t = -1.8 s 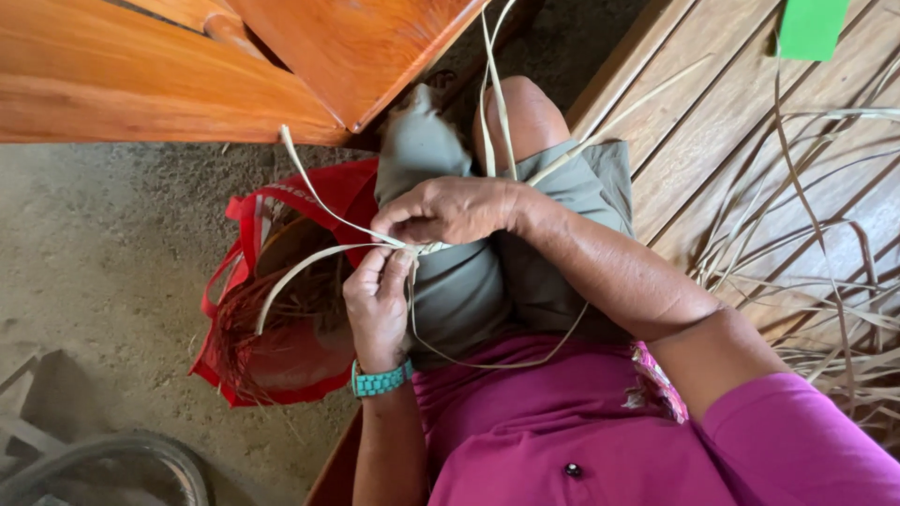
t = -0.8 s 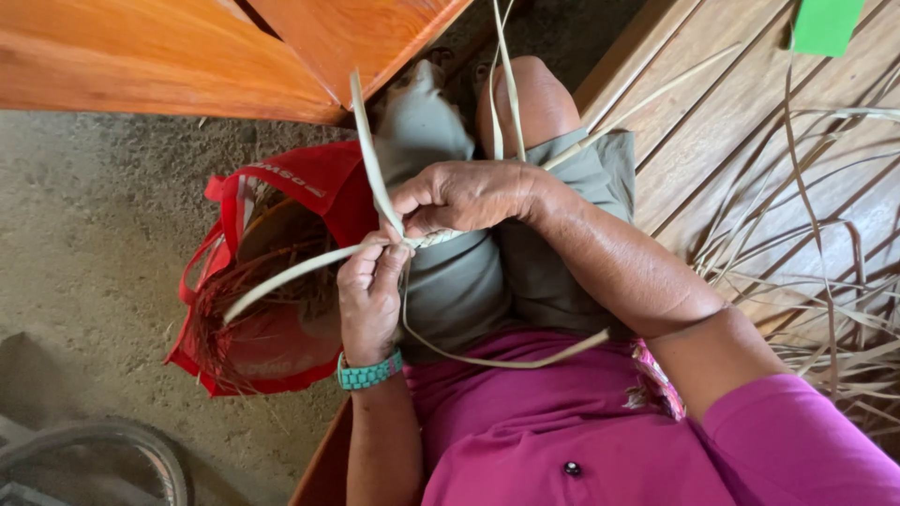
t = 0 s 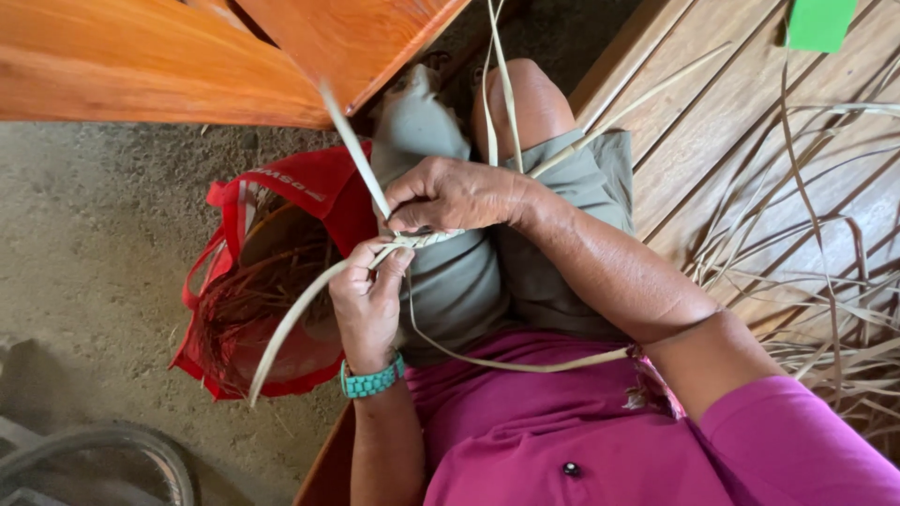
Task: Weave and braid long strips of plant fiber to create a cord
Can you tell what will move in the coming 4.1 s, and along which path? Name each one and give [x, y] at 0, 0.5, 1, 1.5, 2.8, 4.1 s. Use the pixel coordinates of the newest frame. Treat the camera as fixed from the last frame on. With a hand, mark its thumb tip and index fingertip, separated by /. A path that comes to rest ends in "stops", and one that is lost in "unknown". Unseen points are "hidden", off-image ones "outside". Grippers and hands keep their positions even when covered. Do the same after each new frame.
braided plant fiber cord: [433, 238] [426, 241] [415, 237] [421, 236] [414, 241] [420, 246]
right hand: [394, 225]/[382, 227] [395, 234]/[392, 250] [411, 229]/[404, 227] [403, 229]/[395, 231] [414, 243]/[403, 245] [404, 247]/[391, 238]

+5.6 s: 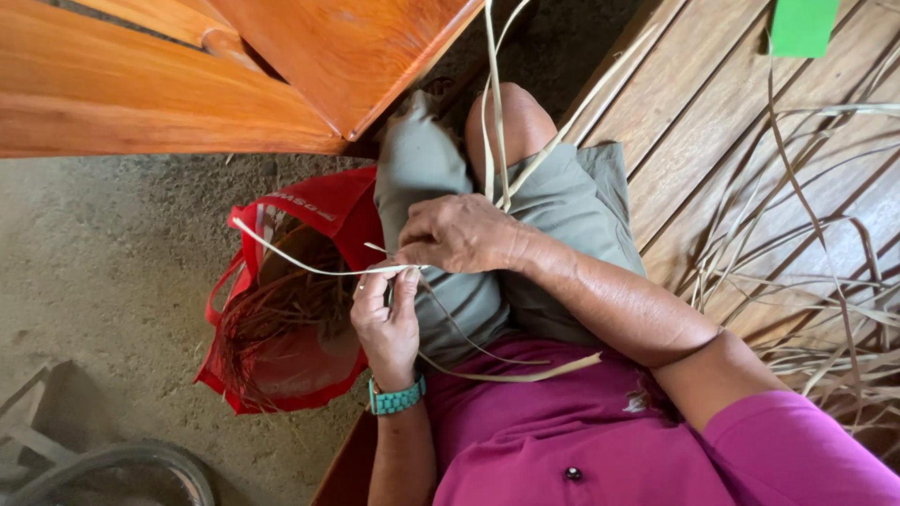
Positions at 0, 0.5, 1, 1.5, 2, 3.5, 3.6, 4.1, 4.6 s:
braided plant fiber cord: [420, 267] [414, 265] [413, 270] [409, 272] [409, 275] [429, 263] [429, 261] [428, 260] [436, 255]
left hand: [415, 271]/[410, 268] [415, 269]/[408, 267] [411, 269]/[413, 269] [382, 258]/[401, 273] [403, 278]/[406, 266] [406, 275]/[404, 270] stops
right hand: [403, 257]/[414, 256] [401, 254]/[409, 254] [408, 262]/[408, 265] [416, 269]/[402, 266] [408, 283]/[392, 279] [404, 266]/[395, 274] [401, 267]/[363, 267] [400, 254]/[393, 265] [396, 263]/[395, 267]

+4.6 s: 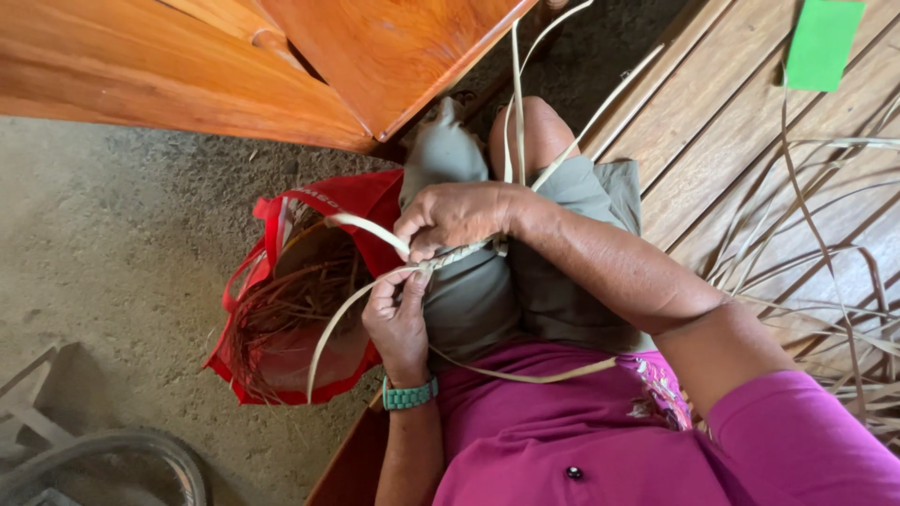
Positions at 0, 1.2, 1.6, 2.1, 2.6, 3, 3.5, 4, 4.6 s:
braided plant fiber cord: [453, 256] [434, 265] [441, 272] [445, 266] [463, 264] [469, 272] [422, 268] [461, 250] [431, 267]
left hand: [427, 272]/[418, 272] [434, 270]/[428, 264] [443, 275]/[432, 277] [442, 276]/[432, 274] [453, 275]/[446, 278] [461, 268]/[468, 269] [427, 275]/[423, 266] [423, 278]/[421, 271] [427, 270]/[425, 272]
right hand: [415, 260]/[414, 265] [397, 260]/[422, 251] [422, 266]/[448, 258] [422, 254]/[449, 257] [436, 255]/[451, 268] [450, 260]/[494, 261] [423, 270]/[427, 279] [425, 273]/[423, 273] [411, 269]/[411, 268]

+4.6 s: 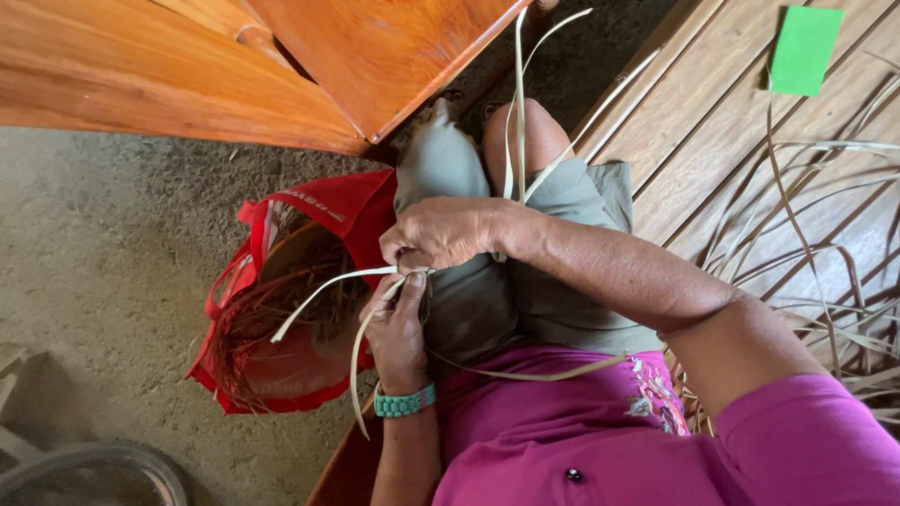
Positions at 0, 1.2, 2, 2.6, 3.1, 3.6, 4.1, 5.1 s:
braided plant fiber cord: [426, 270] [434, 254] [434, 261] [428, 269] [423, 264] [422, 265] [421, 262] [413, 267]
left hand: [422, 273]/[420, 275] [428, 265]/[420, 255] [428, 275]/[419, 264] [433, 275]/[432, 273] [421, 267]/[417, 265] [407, 261]/[416, 262] [414, 278]/[402, 262] [410, 277]/[407, 273]
right hand: [407, 273]/[405, 271] [438, 252]/[434, 247] [445, 257]/[443, 255] [422, 266]/[420, 260] [428, 263]/[421, 260] [439, 262]/[419, 260] [430, 261]/[428, 254] [419, 262]/[419, 259]

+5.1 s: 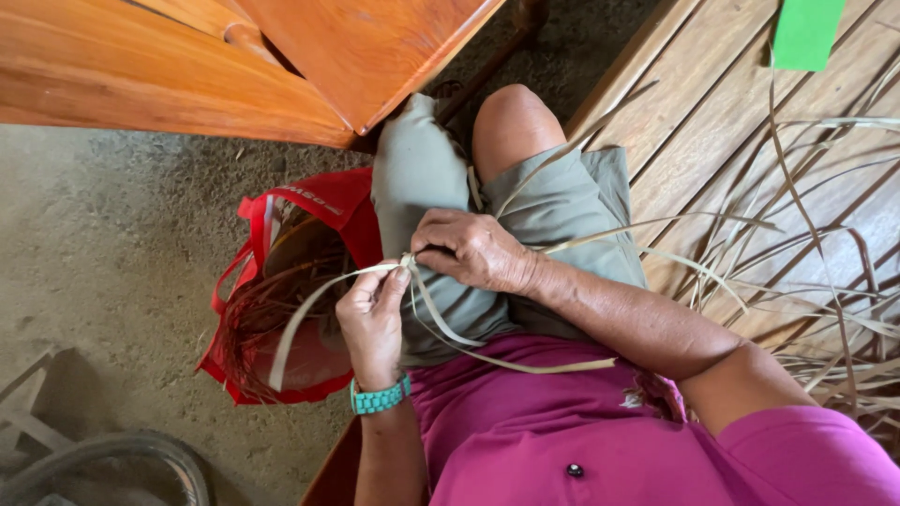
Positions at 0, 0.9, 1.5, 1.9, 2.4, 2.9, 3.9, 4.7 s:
right hand: [415, 256]/[415, 253] [406, 258]/[403, 258] [399, 268]/[385, 269] [427, 278]/[417, 276] [414, 276]/[405, 262] [424, 254]/[432, 257] [422, 261]/[413, 254] [412, 264]/[412, 258]

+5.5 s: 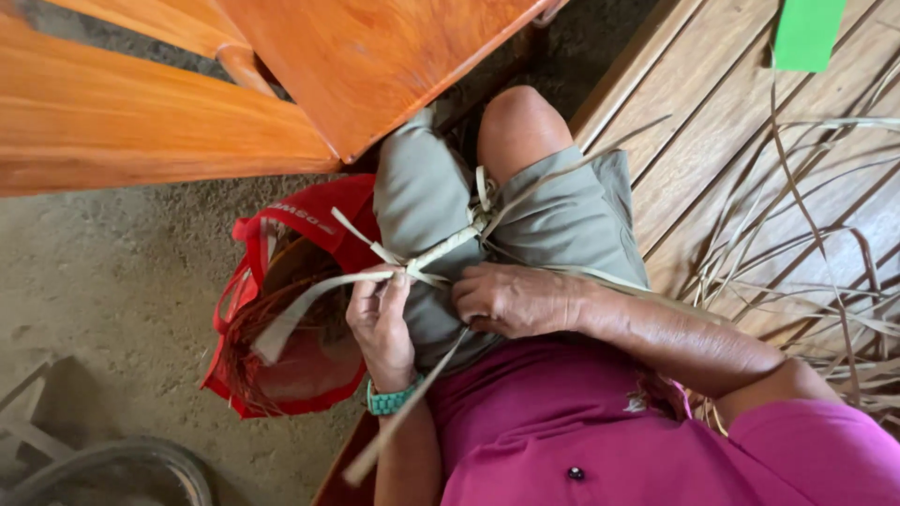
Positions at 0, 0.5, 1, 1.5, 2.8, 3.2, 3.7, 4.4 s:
braided plant fiber cord: [444, 247] [433, 264] [418, 268] [415, 270] [418, 286] [418, 279] [417, 276] [421, 283]
right hand: [463, 330]/[473, 323] [441, 259]/[432, 259] [414, 264]/[413, 259] [428, 275]/[411, 268] [435, 298]/[415, 293] [405, 276]/[406, 277] [430, 271]/[421, 254] [404, 269]/[412, 271]

